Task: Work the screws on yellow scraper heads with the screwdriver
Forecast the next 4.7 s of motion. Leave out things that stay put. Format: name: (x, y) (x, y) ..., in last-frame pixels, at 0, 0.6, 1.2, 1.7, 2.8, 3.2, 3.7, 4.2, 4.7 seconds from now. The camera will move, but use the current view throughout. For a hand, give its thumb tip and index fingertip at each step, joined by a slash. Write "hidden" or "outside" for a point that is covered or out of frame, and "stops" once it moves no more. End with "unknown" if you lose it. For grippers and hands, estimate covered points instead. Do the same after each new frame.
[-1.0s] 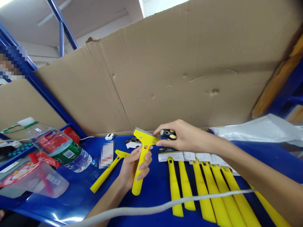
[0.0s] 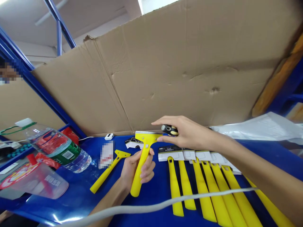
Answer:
yellow scraper: (143, 159) (151, 157) (164, 165) (173, 127) (149, 138) (152, 153) (152, 158) (151, 158) (154, 155)
black and yellow screwdriver: (170, 130) (173, 130) (178, 131) (207, 103) (182, 117) (173, 132) (175, 128) (175, 125) (179, 123)
black and white card sleeve: (134, 144) (134, 144) (134, 144) (143, 145) (151, 140) (159, 145) (158, 141) (152, 138) (156, 135)
left hand: (145, 148)/(153, 153) (153, 155)/(160, 152) (149, 152)/(147, 152) (148, 146)/(135, 131) (157, 151)/(140, 133) (167, 155)/(152, 134) (157, 145)/(151, 135) (154, 143)/(156, 152) (159, 146)/(156, 147)
right hand: (159, 138)/(152, 127) (163, 138)/(164, 139) (170, 141)/(170, 141) (189, 109)/(187, 111) (167, 124)/(169, 124) (167, 141)/(167, 142) (167, 137)/(165, 140) (160, 134)/(159, 130) (165, 130)/(166, 131)

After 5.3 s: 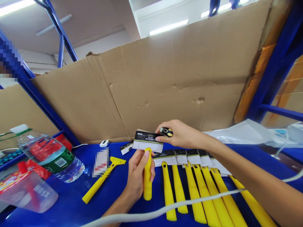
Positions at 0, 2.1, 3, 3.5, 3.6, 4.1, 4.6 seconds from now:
yellow scraper: (148, 166) (156, 185) stops
yellow scraper: (102, 178) (108, 165) (138, 155) (131, 156) (130, 156) (132, 161) (131, 161)
black and yellow screwdriver: (167, 132) hidden (264, 182) (262, 171) (262, 169) (261, 157) (148, 132)
black and white card sleeve: (149, 141) (156, 161) stops
yellow clamp plate: hidden hidden (281, 206) hidden hidden hidden (143, 136)
steel scraper blade: hidden hidden hidden hidden hidden (231, 144) (133, 137)
left hand: (150, 150)/(153, 155) (107, 163)/(107, 155) (144, 147)/(143, 142) (136, 148)/(134, 144) (135, 148)/(134, 144) (138, 150)/(138, 144) (138, 147)/(141, 143)

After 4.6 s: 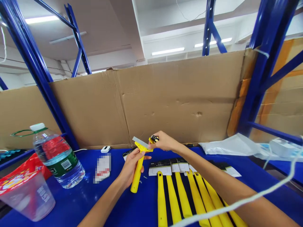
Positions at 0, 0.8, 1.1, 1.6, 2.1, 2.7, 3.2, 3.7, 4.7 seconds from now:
yellow scraper: (139, 165) (140, 171) (140, 172) (140, 172) (140, 175) (143, 174) (144, 172) (142, 167) (139, 162)
black and yellow screwdriver: (155, 139) (162, 139) (166, 137) (166, 137) (159, 146) (159, 144) (160, 144) (162, 140) (161, 140)
yellow clamp plate: (151, 141) (166, 151) (162, 143) (153, 146) (152, 155) (151, 154) (151, 153) (145, 148) (141, 145)
steel scraper blade: (141, 143) (147, 150) (149, 151) (148, 152) (147, 149) (148, 147) (150, 149) (145, 145) (141, 141)
left hand: (147, 151)/(148, 148) (150, 152)/(149, 156) (152, 154)/(151, 156) (152, 154)/(151, 157) (155, 158)/(154, 159) (153, 155)/(154, 157) (152, 155)/(153, 159) (147, 151)/(147, 155) (142, 147)/(144, 148)
right hand: (150, 146)/(152, 146) (152, 145)/(157, 143) (158, 144)/(156, 138) (154, 146)/(156, 147) (150, 153)/(151, 154) (150, 152)/(151, 150) (148, 151)/(151, 151) (152, 146)/(153, 146) (151, 144)/(149, 142)

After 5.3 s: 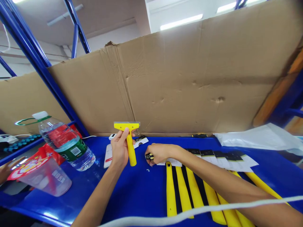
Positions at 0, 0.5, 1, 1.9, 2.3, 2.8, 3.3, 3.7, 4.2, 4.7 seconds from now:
yellow scraper: (129, 143) (138, 148) (146, 156) (148, 161) (149, 162) (163, 160) (168, 170) (164, 173) (161, 177) (162, 177)
black and yellow screwdriver: (150, 156) (154, 157) (165, 136) (168, 138) (168, 137) (178, 129) (177, 135) (174, 139) (171, 143) (173, 142)
yellow clamp plate: (126, 127) (138, 132) (149, 137) (153, 141) (154, 141) hidden hidden hidden hidden hidden
steel scraper blade: (127, 123) (138, 128) (149, 133) (154, 137) (154, 136) (163, 131) (163, 139) (161, 143) (159, 148) (159, 147)
left hand: (130, 128)/(130, 128) (141, 133)/(141, 134) (153, 139)/(153, 141) (156, 143)/(158, 147) (158, 142)/(160, 145) (152, 169)/(151, 167) (150, 162)/(149, 166) (150, 145)/(151, 144) (153, 152)/(156, 151) (149, 157)/(155, 153)
right hand: (152, 166)/(150, 165) (154, 165)/(155, 163) (157, 139)/(157, 140) (155, 146)/(159, 144) (155, 144)/(159, 144) (167, 139)/(170, 139) (169, 147)/(170, 145) (165, 151)/(167, 148) (161, 153)/(163, 152) (162, 153)/(164, 151)

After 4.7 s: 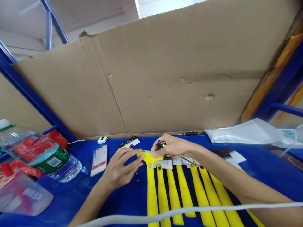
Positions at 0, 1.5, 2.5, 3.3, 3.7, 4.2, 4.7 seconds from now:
yellow scraper: (151, 185) (159, 186) (147, 149) (116, 156) (113, 155) (118, 157) (122, 161)
black and yellow screwdriver: (162, 145) (164, 146) (166, 131) (158, 142) (144, 166) (141, 173) (184, 120)
yellow clamp plate: hidden (154, 162) (151, 136) hidden hidden hidden hidden
steel scraper blade: (148, 151) (151, 156) (151, 131) (118, 127) (117, 128) (123, 131) (129, 134)
small silver screw: hidden hidden hidden (136, 174) (136, 174) (145, 150) (157, 115)
left hand: (138, 162)/(144, 158) (141, 165)/(145, 163) (140, 156)/(158, 140) (119, 144)/(113, 136) (115, 145)/(111, 136) (121, 145)/(118, 138) (126, 149)/(122, 141)
right hand: (150, 159)/(154, 155) (152, 161)/(155, 158) (152, 139)/(155, 137) (148, 148)/(148, 148) (145, 177)/(140, 171) (143, 175)/(139, 174) (162, 116)/(160, 117)

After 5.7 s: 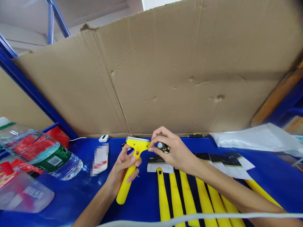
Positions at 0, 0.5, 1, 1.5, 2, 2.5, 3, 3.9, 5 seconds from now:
yellow scraper: (130, 169) (131, 171) (133, 172) (116, 160) (118, 160) (124, 163) (134, 171) (141, 182) (142, 182)
black and yellow screwdriver: (164, 148) (164, 146) (165, 143) (154, 164) (138, 174) (172, 148) (164, 149) stops
steel scraper blade: (139, 139) (141, 142) (146, 145) (120, 131) (123, 131) (133, 135) (142, 141) (148, 149) (149, 150)
small silver screw: (139, 177) (139, 177) (139, 177) (139, 177) (141, 164) (144, 142) (147, 143) hidden hidden
left hand: (137, 158)/(133, 146) (139, 161)/(136, 148) (140, 163)/(138, 150) (116, 149)/(112, 139) (119, 150)/(115, 141) (128, 152)/(124, 143) (141, 159)/(137, 147) (151, 171)/(150, 158) (152, 173)/(151, 159)
right hand: (151, 148)/(152, 150) (149, 151)/(153, 152) (149, 157)/(155, 148) (148, 168)/(146, 165) (143, 177)/(138, 178) (153, 145)/(145, 146) (151, 148)/(148, 148) (150, 157)/(150, 157) (151, 157)/(153, 155)

